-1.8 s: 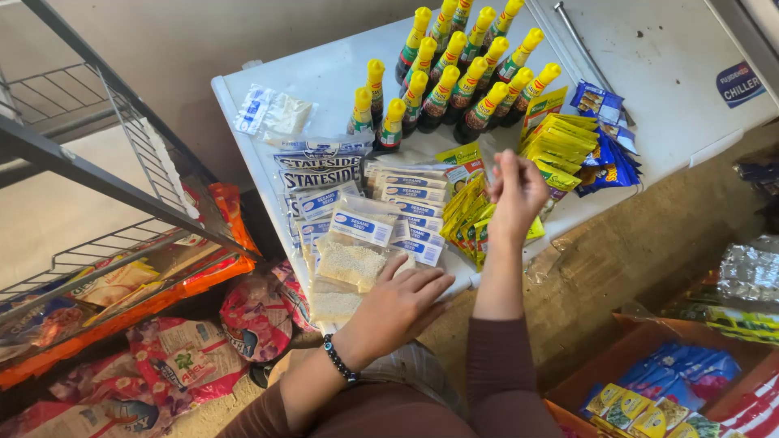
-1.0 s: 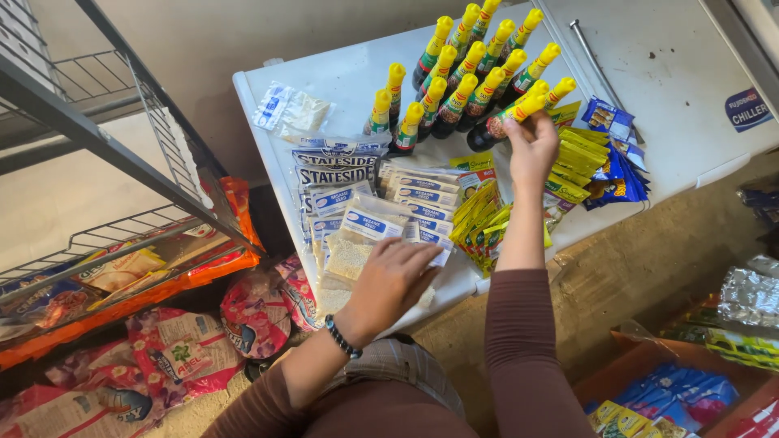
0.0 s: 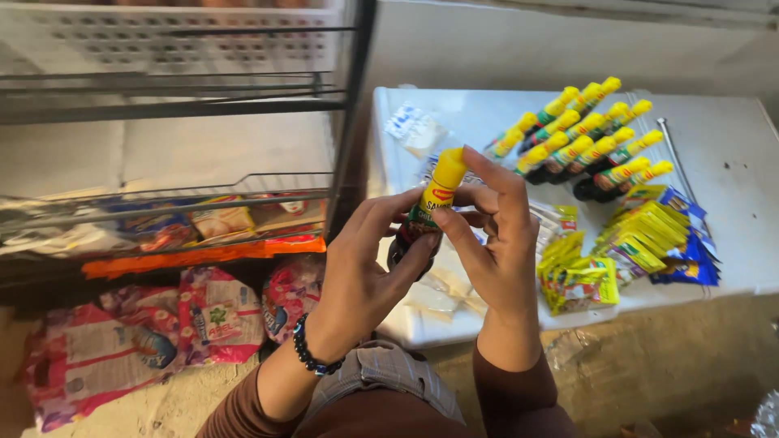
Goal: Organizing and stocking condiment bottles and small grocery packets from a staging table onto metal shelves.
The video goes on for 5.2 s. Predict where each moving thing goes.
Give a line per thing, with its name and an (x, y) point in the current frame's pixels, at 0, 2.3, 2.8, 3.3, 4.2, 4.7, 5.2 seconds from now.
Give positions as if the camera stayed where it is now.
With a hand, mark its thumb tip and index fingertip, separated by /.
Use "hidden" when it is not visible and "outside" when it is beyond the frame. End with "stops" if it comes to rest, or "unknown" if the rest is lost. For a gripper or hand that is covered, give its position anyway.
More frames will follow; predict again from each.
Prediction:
yellow-capped Maggi Savor bottle: (430, 209) outside outside hidden hidden hidden hidden
yellow-capped Maggi Savor bottle: (532, 168) (532, 168) (532, 168) (532, 168) (532, 168) (529, 162) (574, 149)
left hand: (432, 239)/(419, 188) outside outside (105, 151)/(78, 90) (492, 236)/(492, 222) (504, 203)/(501, 193) (538, 178)/(544, 152)
right hand: (437, 212)/(473, 152) outside outside (371, 223)/(372, 227) (553, 194)/(553, 187) (524, 163)/(536, 154) (565, 157)/(587, 142)

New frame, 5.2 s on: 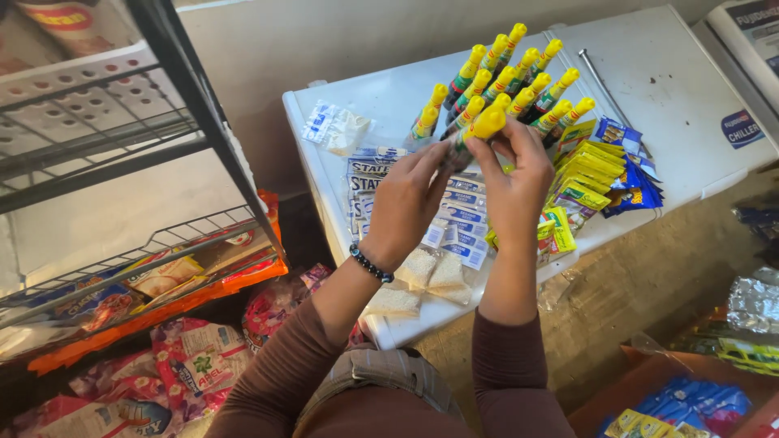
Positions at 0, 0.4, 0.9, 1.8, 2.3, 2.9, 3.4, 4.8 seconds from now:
yellow-capped Maggi Savor bottle: (472, 136) (369, 185) (152, 248) outside outside outside outside outside
yellow-capped Maggi Savor bottle: (421, 129) (421, 129) (421, 129) (421, 129) (421, 129) (421, 129) (421, 129) (443, 117)
left hand: (449, 172)/(447, 144) (364, 227)/(346, 181) (196, 279)/(119, 261) outside outside outside unknown
right hand: (471, 141)/(489, 120) (400, 175)/(398, 142) (198, 246)/(189, 175) outside outside outside outside (439, 111)/(448, 94)

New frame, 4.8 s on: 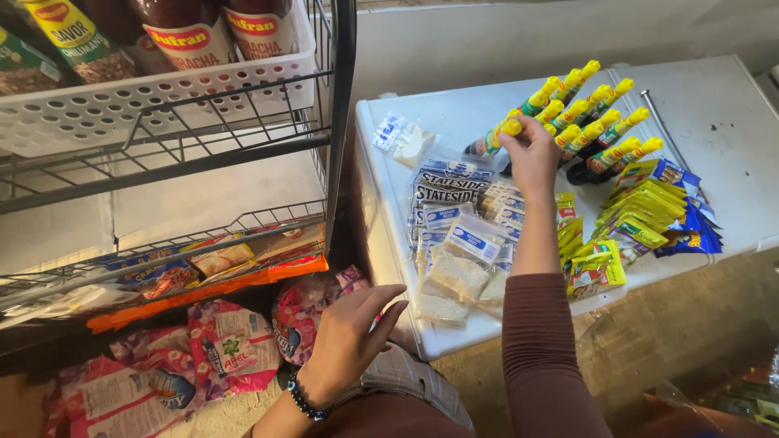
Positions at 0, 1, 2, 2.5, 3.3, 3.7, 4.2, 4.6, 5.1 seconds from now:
yellow-capped Maggi Savor bottle: (505, 141) (353, 183) outside outside outside outside stops
yellow-capped Maggi Savor bottle: (542, 120) (542, 120) (542, 120) (542, 120) (542, 120) (542, 120) (542, 120) (542, 120) (572, 141)
left hand: (401, 309)/(401, 289) (343, 231)/(313, 178) outside outside outside outside (427, 311)/(432, 285) (463, 300)/(467, 279) (457, 285)/(457, 265)
right hand: (501, 136)/(511, 121) (390, 177)/(402, 125) outside outside outside (339, 248)/(339, 241) (514, 236)/(513, 229) (544, 160)/(559, 137) (553, 149)/(567, 129)

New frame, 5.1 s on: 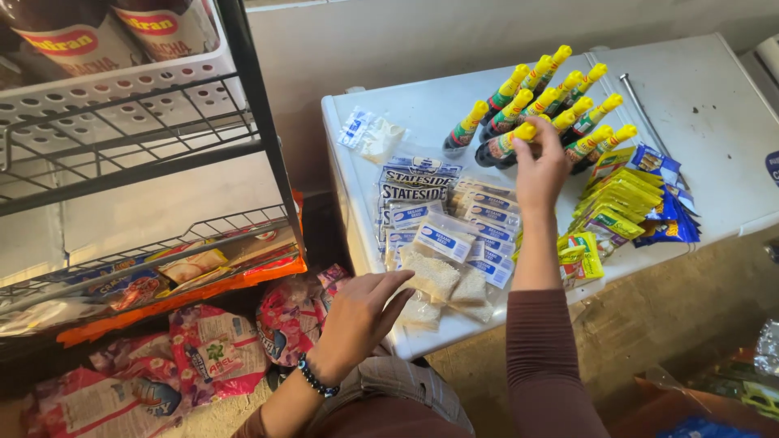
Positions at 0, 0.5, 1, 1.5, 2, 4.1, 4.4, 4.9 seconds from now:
yellow-capped Maggi Savor bottle: (505, 145) (499, 182) (134, 196) outside outside outside outside outside
left hand: (409, 295)/(409, 274) (470, 229)/(468, 176) (182, 235)/(76, 192) unknown
right hand: (514, 142)/(527, 121) (526, 177)/(550, 139) (184, 203)/(211, 140) unknown

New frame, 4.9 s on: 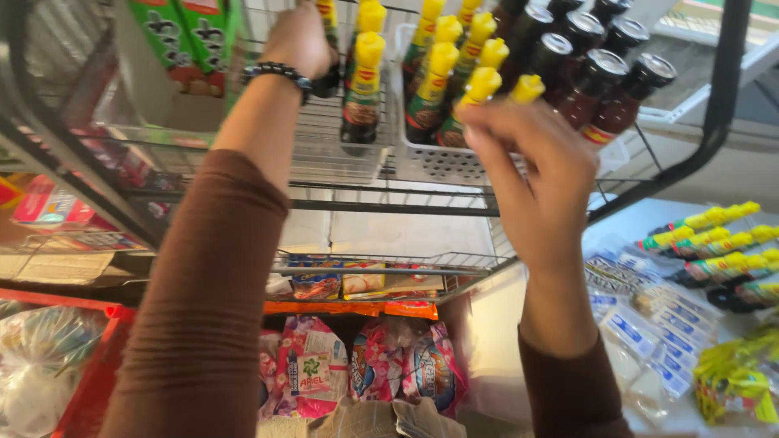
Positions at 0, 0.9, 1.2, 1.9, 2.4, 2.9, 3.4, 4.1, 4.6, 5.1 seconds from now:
yellow-capped Maggi Savor bottle: hidden (715, 282) (715, 282) (715, 282) (719, 285) outside (716, 315) (530, 257) (387, 126) (337, 45)
left hand: (329, 53)/(312, 25) (632, 407)/(634, 384) (663, 428)/(661, 408) (703, 402)/(699, 384) (707, 380)/(700, 361) outside (728, 340)/(724, 301) (537, 279)/(528, 252) (400, 121)/(386, 109) (345, 56)/(321, 26)
right hand: (476, 133)/(473, 119) (633, 387)/(630, 383) (684, 398)/(681, 392) (737, 303)/(742, 295) (720, 285)/(727, 279) outside (709, 318)/(724, 297) (541, 263)/(556, 234) (415, 104)/(437, 97) (357, 28)/outside

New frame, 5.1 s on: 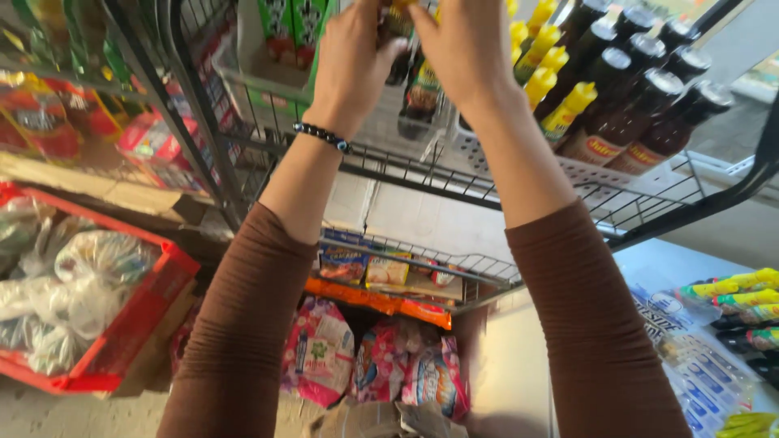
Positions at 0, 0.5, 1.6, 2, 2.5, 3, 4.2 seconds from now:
yellow-capped Maggi Savor bottle: (394, 27) (431, 32) (409, 45) (407, 53) (412, 50) hidden hidden
left hand: (401, 39)/(384, 8) (429, 49)/(424, 21) (405, 62)/(398, 29) (401, 65)/(395, 33) (412, 65)/(402, 15) (488, 210)/(495, 183) outside
right hand: (414, 13)/outside (446, 15)/outside (427, 26)/outside (440, 8)/outside (534, 246)/(540, 235) (639, 376)/(646, 368) outside

